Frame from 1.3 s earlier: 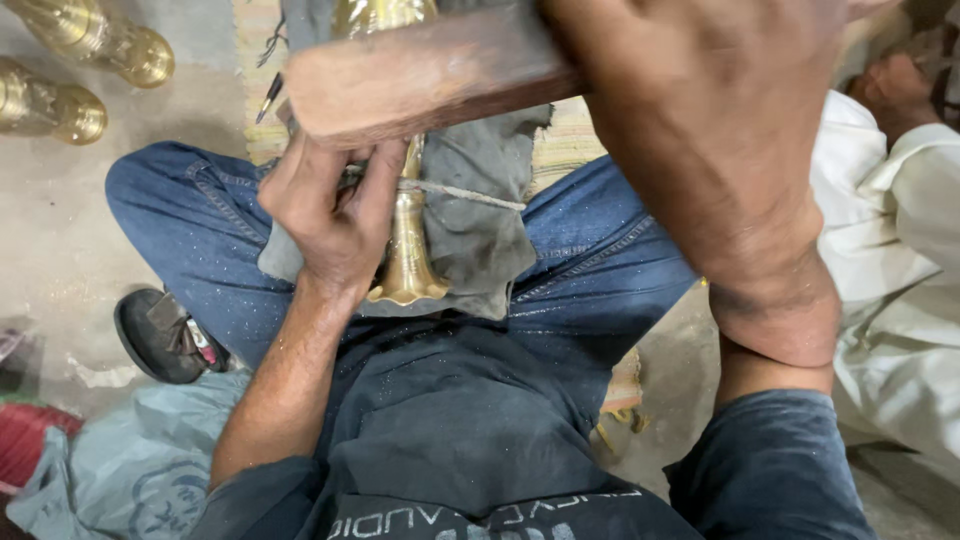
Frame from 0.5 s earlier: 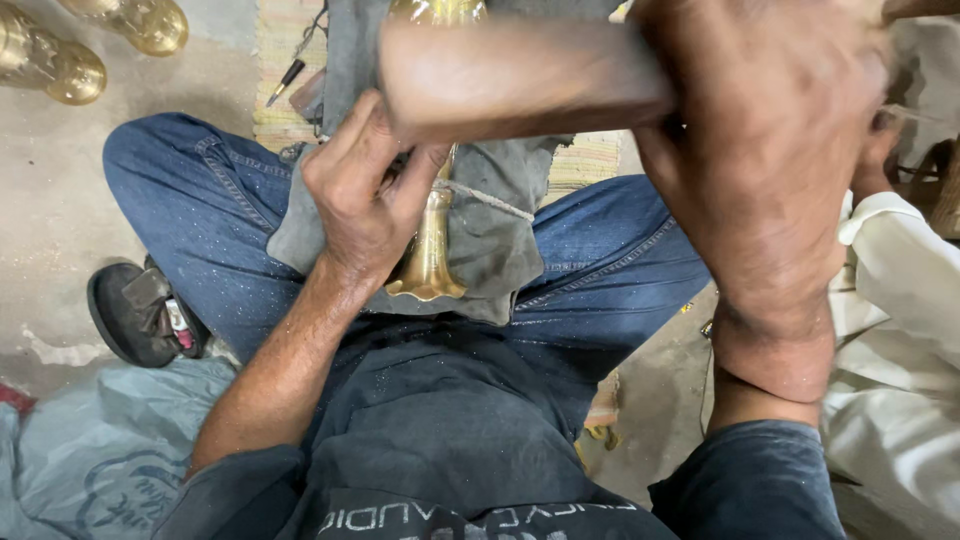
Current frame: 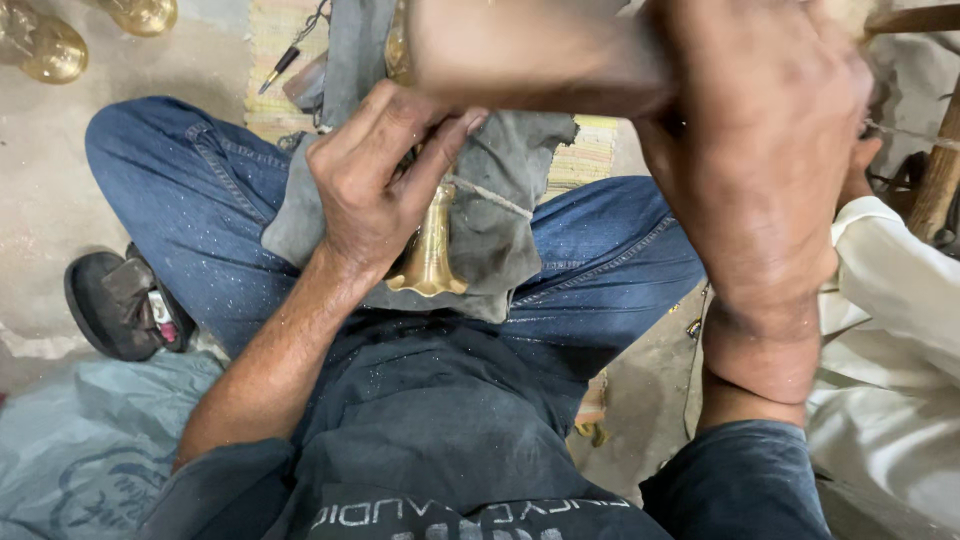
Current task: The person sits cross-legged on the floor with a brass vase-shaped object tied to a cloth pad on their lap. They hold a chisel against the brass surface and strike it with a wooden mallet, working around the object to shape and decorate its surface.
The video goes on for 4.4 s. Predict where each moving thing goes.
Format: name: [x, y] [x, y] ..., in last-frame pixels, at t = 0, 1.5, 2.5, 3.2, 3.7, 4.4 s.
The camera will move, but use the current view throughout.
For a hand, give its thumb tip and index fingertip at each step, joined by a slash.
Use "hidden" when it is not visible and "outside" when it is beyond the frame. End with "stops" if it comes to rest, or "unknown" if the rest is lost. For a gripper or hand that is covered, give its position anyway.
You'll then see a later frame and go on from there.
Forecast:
wooden block mallet: [615, 57] [622, 35] [629, 56] [624, 63] [626, 64] [618, 57]
dark metal chisel: hidden [470, 80] [455, 93] stops
left hand: [459, 123]/[437, 105] [482, 113]/[460, 68] [470, 115]/[449, 72] stops
right hand: [685, 121]/[684, 67] [661, 103]/[692, 32] [688, 98]/[681, 38] [674, 97]/[682, 51] [682, 86]/[694, 55] [683, 87]/[690, 66]

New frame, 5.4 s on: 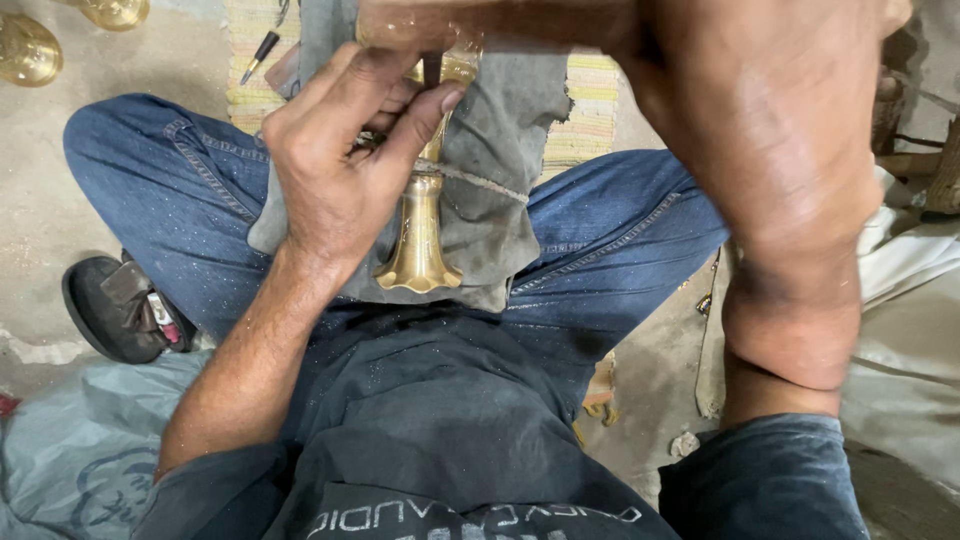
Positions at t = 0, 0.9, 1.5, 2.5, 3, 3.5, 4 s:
wooden block mallet: [607, 24] [613, 17] hidden [606, 17] [598, 16] [590, 15] [583, 13]
dark metal chisel: [432, 69] [432, 62] [423, 50] [428, 56] [430, 46] stops
right hand: [674, 38]/[681, 19] [662, 47]/[684, 43] [661, 37]/[680, 39] [661, 37]/[680, 41] [655, 32]/[674, 32] [652, 32]/[668, 17] [663, 30]/[678, 17]

